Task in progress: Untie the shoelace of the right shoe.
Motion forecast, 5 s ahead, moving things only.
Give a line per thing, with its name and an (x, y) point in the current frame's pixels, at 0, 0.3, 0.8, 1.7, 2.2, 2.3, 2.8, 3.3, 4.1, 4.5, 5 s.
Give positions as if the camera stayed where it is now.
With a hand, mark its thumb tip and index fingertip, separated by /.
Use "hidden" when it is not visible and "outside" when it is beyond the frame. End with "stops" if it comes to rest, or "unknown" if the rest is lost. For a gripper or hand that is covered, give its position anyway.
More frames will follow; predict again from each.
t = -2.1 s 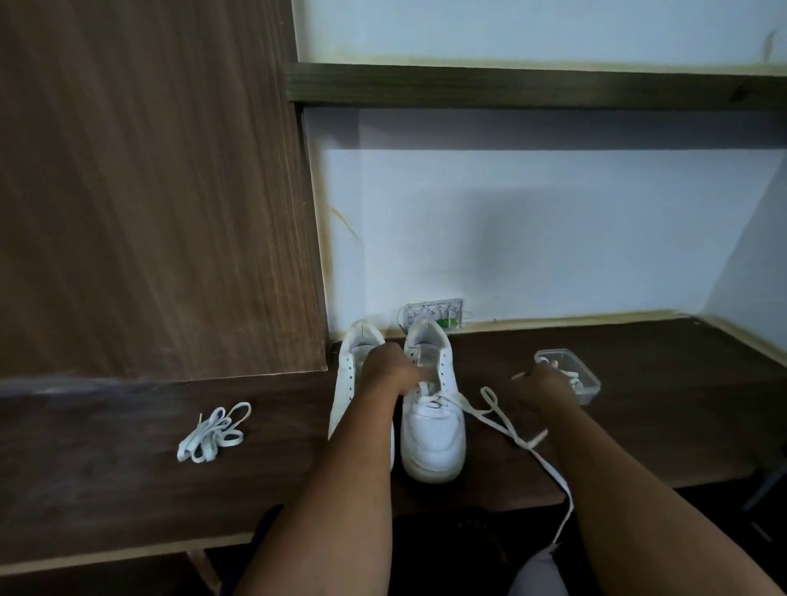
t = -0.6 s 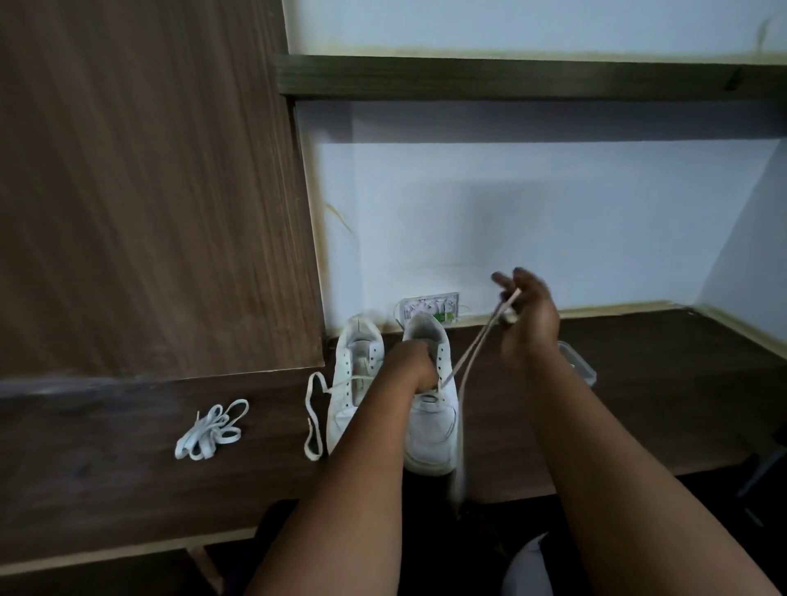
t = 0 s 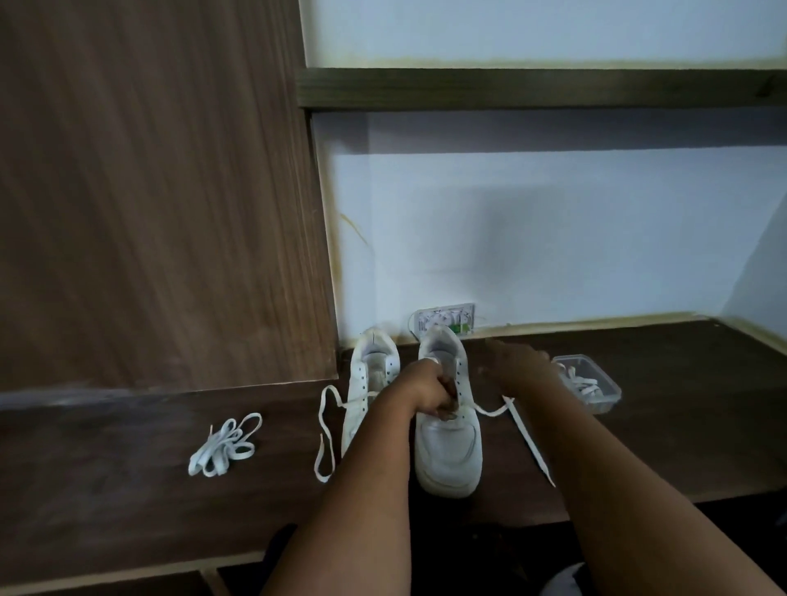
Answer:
white shoelace: (498, 409) (480, 413) (441, 406) (440, 407) (420, 333) (401, 338) (332, 432) (428, 421) (492, 381) (490, 432) (440, 436)
left hand: (449, 413)/(454, 402) (450, 414)/(451, 403) (429, 367)/(434, 357) (456, 362)/(441, 362) (403, 282)/(399, 285) (377, 287)/(372, 300) (451, 398)/(442, 388) (444, 353)/(444, 359) (436, 418)/(415, 410) (433, 446)/(415, 442) (437, 386)/(427, 407)
right hand: (475, 368)/(487, 348) (457, 372)/(470, 387) (462, 371)/(465, 382) (456, 373)/(456, 390) (460, 372)/(458, 387) (459, 371)/(459, 386) (460, 373)/(458, 387) (455, 373)/(458, 379) (625, 305)/(611, 328) (460, 399)/(453, 393) (446, 426)/(442, 414)

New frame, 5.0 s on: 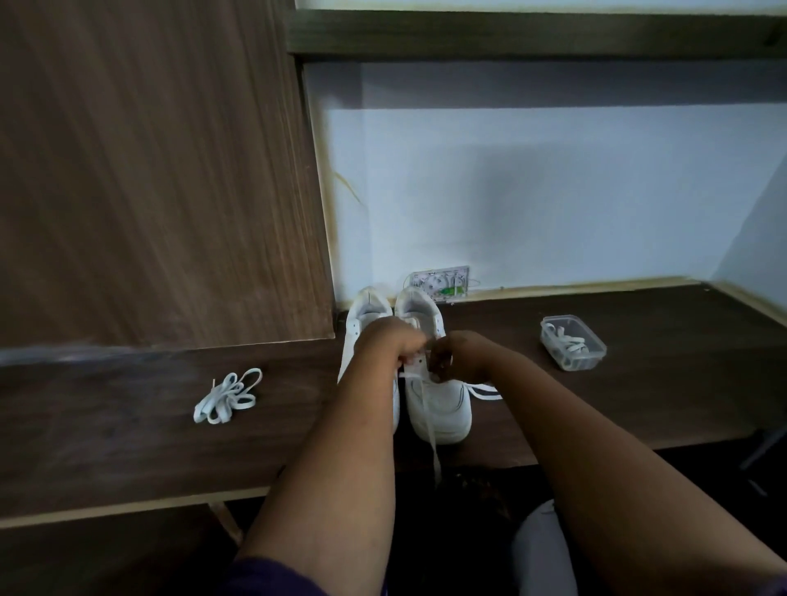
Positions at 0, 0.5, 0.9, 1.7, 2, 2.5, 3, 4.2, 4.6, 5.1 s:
white shoelace: (430, 387) (452, 359) (452, 371) (435, 375) (491, 361) (484, 383) (441, 374) (442, 340) (442, 369) (481, 384)
left hand: (428, 340)/(418, 360) (418, 350)/(416, 359) (423, 343)/(418, 354) (416, 347)/(418, 355) (416, 348)/(420, 356) (440, 350)/(421, 357) (423, 298)/(414, 327) (439, 274)/(439, 297) (420, 331)/(414, 328) (442, 358)/(442, 360)
right hand: (436, 378)/(433, 368) (472, 317)/(485, 338) (433, 341)/(437, 343) (436, 366)/(435, 362) (520, 323)/(527, 320) (432, 364)/(438, 357) (438, 364)/(442, 360) (448, 356)/(454, 342) (454, 347)/(456, 356) (454, 345)/(453, 356)

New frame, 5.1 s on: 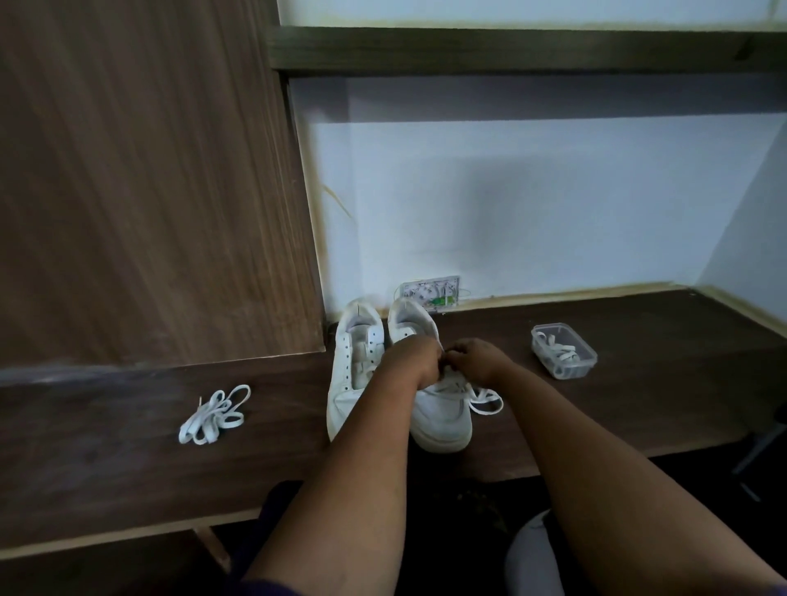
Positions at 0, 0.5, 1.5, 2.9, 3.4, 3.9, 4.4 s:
white sneaker (right one of the pair): (437, 391) (433, 384) (436, 383) (439, 390) (439, 389) (437, 388) (430, 368)
white shoelace: (473, 396) (411, 325) (412, 365) (415, 405) (417, 405) (419, 398) (368, 375)
left hand: (434, 370)/(434, 372) (378, 279)/(390, 279) (386, 286)/(398, 287) (438, 383)/(431, 376) (444, 380)/(436, 382) (443, 370)/(440, 373) (380, 293)/(377, 309)
right hand: (445, 357)/(445, 367) (445, 357)/(448, 369) (446, 358)/(444, 367) (441, 375)/(467, 383) (434, 370)/(474, 387) (442, 350)/(459, 365) (403, 438)/(391, 388)

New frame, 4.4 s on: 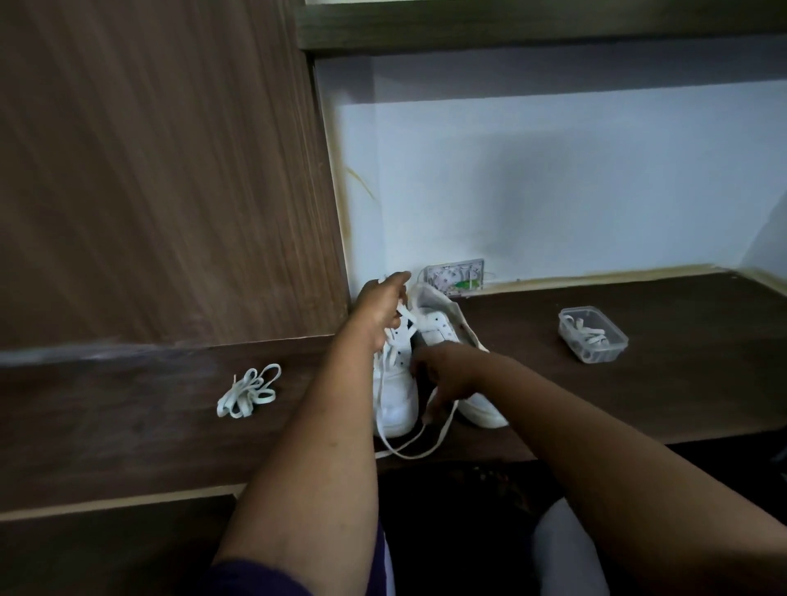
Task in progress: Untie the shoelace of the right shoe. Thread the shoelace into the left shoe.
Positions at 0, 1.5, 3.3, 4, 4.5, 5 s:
white shoelace: (393, 356) (248, 387) outside hidden hidden hidden
bundled white shoelace: (247, 392) (246, 400) outside hidden hidden hidden
flat white shoelace: (588, 334) (588, 334) (588, 334) (588, 334) (580, 331) (602, 315)
left hand: (406, 275)/(402, 291) (254, 386)/(226, 390) unknown
right hand: (428, 417)/(416, 369) (251, 378)/(267, 366) unknown

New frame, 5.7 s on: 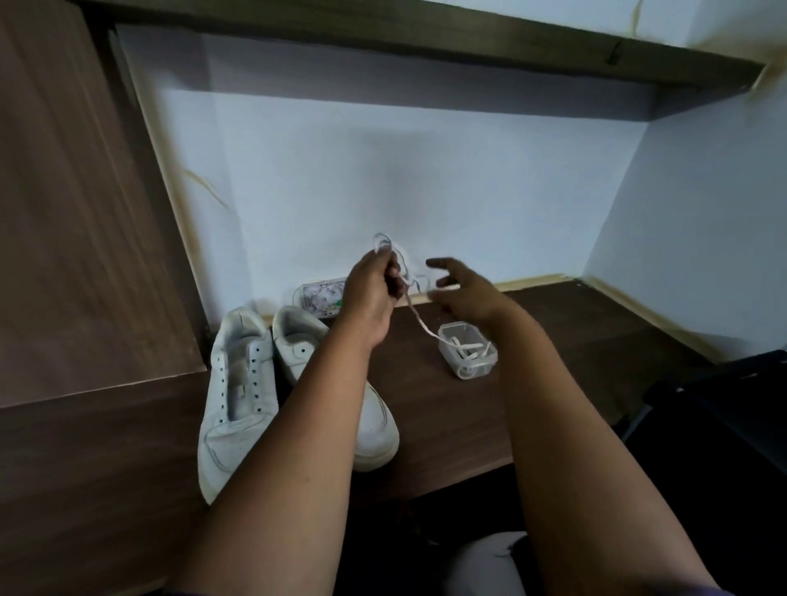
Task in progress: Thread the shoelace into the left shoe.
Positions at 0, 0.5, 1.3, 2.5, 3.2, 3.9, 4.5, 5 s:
white sneaker (left one of the pair): (239, 399) (239, 399) (239, 399) (239, 399) (243, 415) (250, 413) (252, 409) (254, 405)
flat white shoelace: (403, 283) (375, 253) (280, 310) (109, 478) (56, 478) (52, 483) (56, 485) (319, 374)
left hand: (389, 250)/(398, 263) (343, 209)/(351, 222) (312, 323)/(292, 322) (232, 361)/(235, 377) (232, 394)/(225, 396) (249, 407)/(246, 410) (252, 409)/(251, 406) (249, 403)/(247, 405)
right hand: (426, 295)/(426, 267) (443, 339)/(443, 310) (304, 299)/(301, 287) (228, 385)/(232, 375) (244, 380)/(261, 394) (261, 393)/(268, 396) (256, 416)/(262, 402) (419, 294)/(419, 284)

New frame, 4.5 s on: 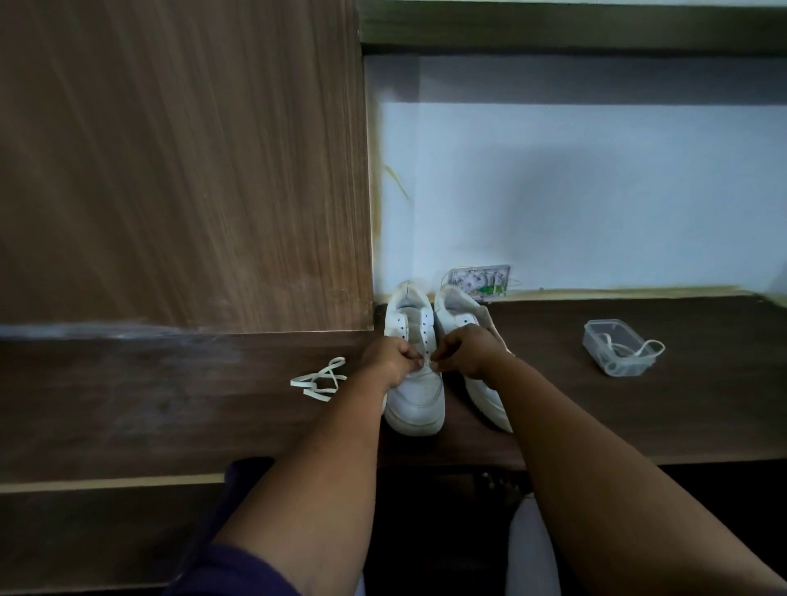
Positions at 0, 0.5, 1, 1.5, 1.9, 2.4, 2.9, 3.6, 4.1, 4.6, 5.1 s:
flat white shoelace: (320, 380) (502, 334) (441, 357) (364, 300) (341, 262) (367, 285) (410, 245) (517, 291) (518, 331) (493, 358) (491, 241)
left hand: (421, 363)/(419, 361) (421, 358)/(415, 360) (414, 340)/(396, 355) (332, 253)/(311, 272) (315, 211)/(317, 217) (350, 236)/(345, 248) (385, 16)/(398, 25) (446, 266)/(438, 276) (487, 441)/(440, 438) (451, 250)/(474, 259) outside
right hand: (431, 367)/(434, 358) (593, 280)/(596, 270) (455, 353)/(449, 360) (470, 334)/(465, 346) (464, 315)/(461, 337) (522, 218)/(513, 248) (503, 153)/(516, 175) (614, 39)/(558, 56) (568, 169)/(525, 178) (537, 192)/(518, 186) outside

